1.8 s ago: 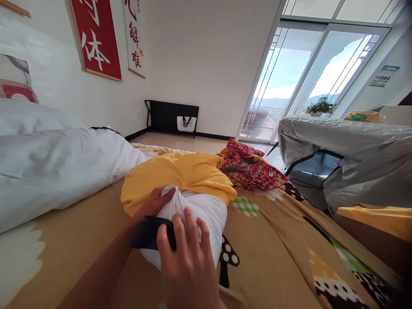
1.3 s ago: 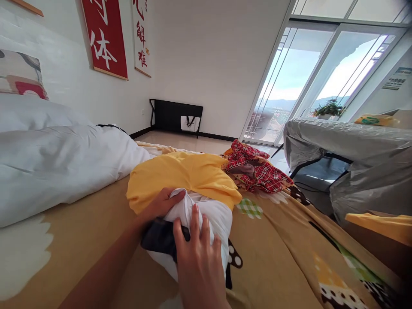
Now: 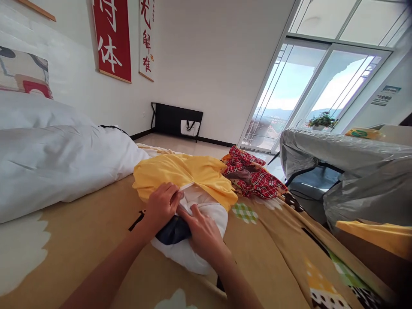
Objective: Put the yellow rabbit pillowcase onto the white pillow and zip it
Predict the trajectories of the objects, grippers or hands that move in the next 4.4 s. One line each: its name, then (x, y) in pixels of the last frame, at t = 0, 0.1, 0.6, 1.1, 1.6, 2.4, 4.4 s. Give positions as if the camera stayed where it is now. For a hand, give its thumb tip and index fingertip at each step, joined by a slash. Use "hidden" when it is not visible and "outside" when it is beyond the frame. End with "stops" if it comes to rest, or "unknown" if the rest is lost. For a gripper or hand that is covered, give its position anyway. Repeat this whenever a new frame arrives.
yellow rabbit pillowcase: (183, 173) (184, 174) (199, 168) (191, 173) (190, 171) (191, 174) (191, 187)
white pillow with dark patch: (190, 227) (192, 227) (207, 211) (196, 220) (196, 215) (196, 216) (205, 236)
left hand: (181, 191)/(178, 199) (187, 198)/(183, 206) (180, 193)/(188, 188) (172, 194)/(174, 192) (164, 192)/(166, 190) (161, 197)/(163, 189) (191, 246)/(188, 252)
right hand: (196, 227)/(178, 205) (197, 223)/(182, 208) (229, 212)/(220, 188) (210, 221)/(194, 196) (215, 214)/(206, 192) (218, 214)/(213, 192) (202, 210)/(197, 199)

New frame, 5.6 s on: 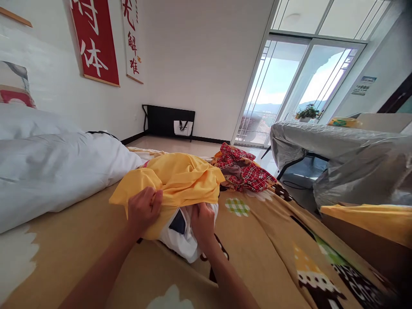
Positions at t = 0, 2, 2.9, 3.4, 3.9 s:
yellow rabbit pillowcase: (171, 182) (165, 180) (136, 202) (129, 175) (135, 208)
white pillow with dark patch: (182, 232) hidden (144, 182) (149, 218) (156, 276)
left hand: (158, 192)/(154, 203) (226, 242)/(217, 253) (53, 101)/(26, 121) unknown
right hand: (197, 204)/(193, 209) (173, 208)/(164, 206) (171, 210)/(162, 185) (139, 236)/(130, 205) (224, 199)/(225, 195)

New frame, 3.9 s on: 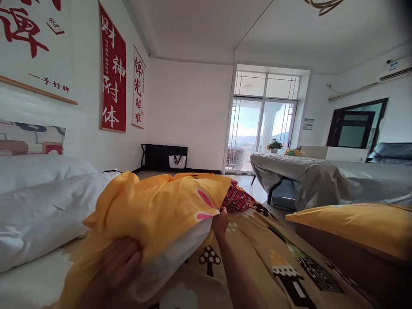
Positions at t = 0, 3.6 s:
yellow rabbit pillowcase: (158, 215) (185, 253)
white pillow with dark patch: (173, 256) (177, 210)
left hand: (128, 255)/(135, 263) (142, 233)/(139, 235)
right hand: (212, 210)/(213, 209) (249, 252)/(244, 247)

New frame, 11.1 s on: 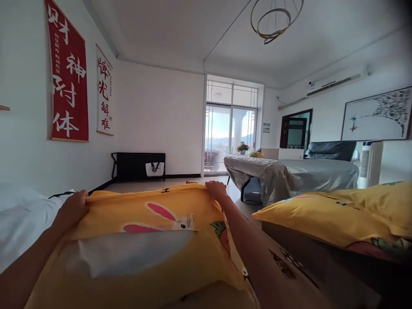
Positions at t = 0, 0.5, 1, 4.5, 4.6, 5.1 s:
yellow rabbit pillowcase: (151, 236) (141, 208) (137, 231) (139, 222) (138, 219) (137, 225)
white pillow with dark patch: (129, 255) (138, 236) (118, 272) (125, 260) (129, 259) (102, 269)
left hand: (84, 198)/(87, 198) (74, 202)/(75, 202) (77, 219)/(70, 221) (77, 209)/(66, 217) (77, 200)/(69, 206) (165, 161)/(164, 165)
right hand: (210, 185)/(209, 187) (206, 184)/(205, 186) (213, 187)/(212, 187) (200, 181)/(199, 181) (194, 180)/(193, 180) (166, 161)/(168, 153)

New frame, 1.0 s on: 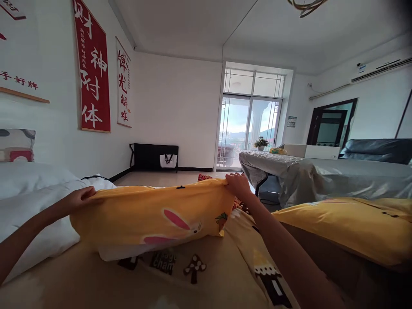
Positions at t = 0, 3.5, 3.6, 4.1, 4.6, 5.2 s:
yellow rabbit pillowcase: (154, 216) (156, 208) (155, 205) (156, 211) (152, 204) (131, 192)
white pillow with dark patch: (138, 249) (144, 240) (148, 240) (127, 245) (120, 246) (92, 240)
left hand: (105, 200)/(99, 201) (104, 191)/(96, 197) (104, 183)/(98, 188) (182, 152)/(181, 155) (179, 139)/(172, 146) (114, 112)/(104, 121)
right hand: (229, 182)/(228, 182) (216, 175)/(215, 175) (210, 173)/(209, 173) (184, 152)/(186, 144) (212, 217)/(207, 210) (201, 184)/(198, 186)

